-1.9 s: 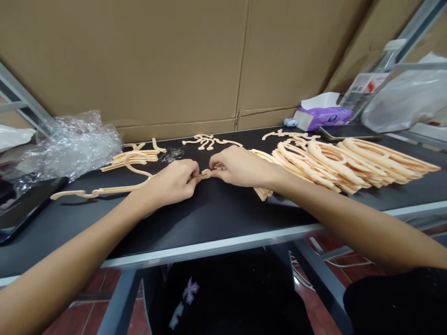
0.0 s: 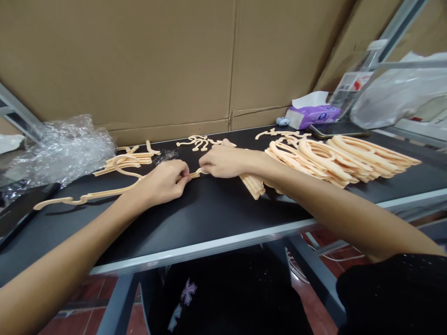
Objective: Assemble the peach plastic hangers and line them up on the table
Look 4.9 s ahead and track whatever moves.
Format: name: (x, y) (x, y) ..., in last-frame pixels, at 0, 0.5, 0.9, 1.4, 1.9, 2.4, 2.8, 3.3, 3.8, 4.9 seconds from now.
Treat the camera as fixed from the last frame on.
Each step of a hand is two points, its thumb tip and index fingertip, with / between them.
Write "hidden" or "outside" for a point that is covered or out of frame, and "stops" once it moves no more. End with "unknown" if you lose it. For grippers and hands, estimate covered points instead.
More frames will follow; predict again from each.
peach folding hanger: (133, 187) (134, 189) (132, 189) (131, 189) (131, 190) (132, 188) (133, 190) (132, 190) (131, 189) (133, 121)
left hand: (190, 177)/(187, 181) (190, 176)/(187, 181) (190, 177)/(187, 180) (190, 176)/(185, 180) (189, 177)/(183, 181) (188, 177)/(183, 181) (189, 177)/(184, 181) (189, 176)/(184, 180) (188, 168)/(188, 169) (155, 123)/(161, 130)
right hand: (208, 166)/(211, 176) (207, 167)/(207, 176) (207, 167)/(206, 176) (210, 167)/(208, 176) (210, 167)/(208, 175) (211, 167)/(207, 175) (209, 165)/(209, 172) (207, 165)/(208, 171) (206, 154)/(210, 159) (213, 122)/(211, 118)

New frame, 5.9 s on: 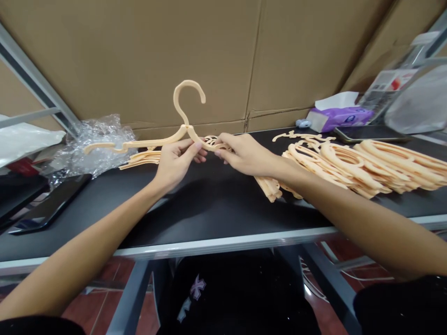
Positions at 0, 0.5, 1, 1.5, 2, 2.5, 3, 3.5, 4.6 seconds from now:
peach folding hanger: (186, 128) (198, 116) (200, 118) (198, 121) (198, 132) (196, 165) (204, 169) (206, 163) (209, 172)
left hand: (208, 142)/(206, 150) (162, 129)/(147, 119) (178, 131)/(175, 124) (167, 122)/(171, 137) (172, 129)/(160, 132) (183, 135)/(168, 129) (204, 155)/(204, 148) (215, 162)/(207, 161) (214, 159)/(205, 162)
right hand: (217, 152)/(215, 153) (231, 137)/(229, 139) (234, 135)/(230, 137) (230, 138)/(227, 140) (233, 139)/(225, 137) (230, 160)/(219, 161) (225, 166)/(217, 162) (220, 171)/(217, 165) (215, 176)/(203, 161)

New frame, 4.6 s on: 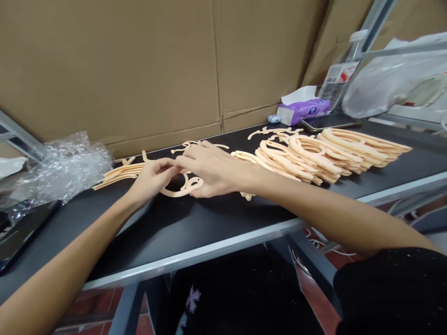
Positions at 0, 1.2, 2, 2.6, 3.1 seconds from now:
peach folding hanger: (182, 183) (243, 165) (240, 168) stops
left hand: (188, 168)/(182, 171) (232, 181)/(232, 186) (161, 178)/(164, 175) (126, 181)/(132, 176) (126, 184)/(131, 178)
right hand: (193, 184)/(178, 171) (234, 165)/(260, 167) (245, 146)/(229, 152) (203, 205)/(204, 214) (193, 246)/(198, 251)

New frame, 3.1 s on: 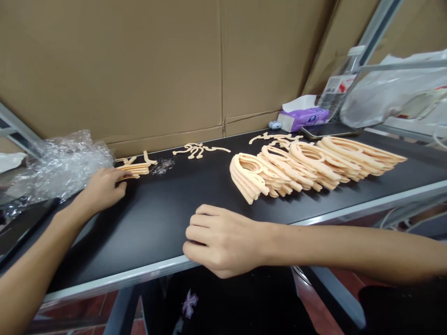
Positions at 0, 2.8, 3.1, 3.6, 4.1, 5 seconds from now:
long peach hanger arm: hidden (156, 185) (153, 185) (149, 184) (144, 171) (155, 173)
small peach hanger end piece: hidden hidden (184, 179) (184, 198) (168, 201) (164, 188)
left hand: (128, 182)/(133, 176) (159, 186)/(161, 185) (156, 185)/(158, 185) (153, 185)/(157, 183) (143, 174)/(152, 168) (153, 174)/(145, 169)

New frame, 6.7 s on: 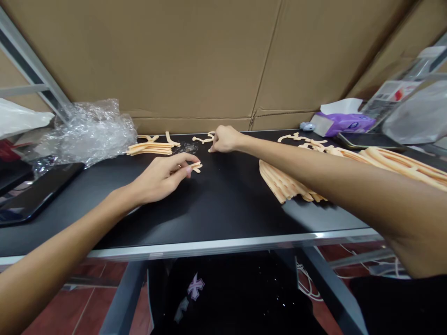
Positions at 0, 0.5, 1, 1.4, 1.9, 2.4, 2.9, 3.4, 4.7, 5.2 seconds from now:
long peach hanger arm: (189, 167) (190, 174) (195, 175) (211, 183) (194, 170) (192, 169) (192, 168) (189, 165) stops
peach hanger hook: (208, 140) (210, 140) (233, 110) (246, 145) (235, 158) (233, 159) (235, 158) (232, 159) (227, 164) (225, 163)
left hand: (194, 169)/(198, 165) (200, 179)/(199, 174) (208, 178)/(207, 177) (218, 183)/(221, 186) (215, 185)/(221, 186) (213, 186)/(221, 187) (213, 186)/(221, 185) (212, 184)/(222, 185) (213, 184)/(219, 185) (212, 183)/(218, 185)
right hand: (209, 152)/(213, 145) (218, 157)/(220, 158) (225, 143)/(222, 144) (242, 172)/(244, 167) (235, 179)/(232, 162) (234, 183)/(227, 161) (240, 182)/(230, 161) (239, 182)/(229, 163) (235, 180)/(230, 168) (231, 180)/(230, 168)

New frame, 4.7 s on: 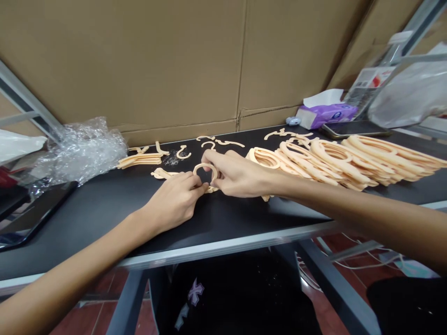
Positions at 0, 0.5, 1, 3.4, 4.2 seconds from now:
long peach hanger arm: (173, 175) (172, 175) (159, 172) (145, 172) (110, 153)
peach hanger hook: (209, 169) (207, 169) (205, 155) (190, 147) (148, 120)
left hand: (199, 190)/(206, 190) (197, 189)/(206, 190) (192, 181)/(197, 182) (180, 167)/(181, 167) (143, 146)/(146, 144)
right hand: (219, 184)/(211, 173) (215, 184)/(211, 173) (210, 174)/(211, 163) unknown

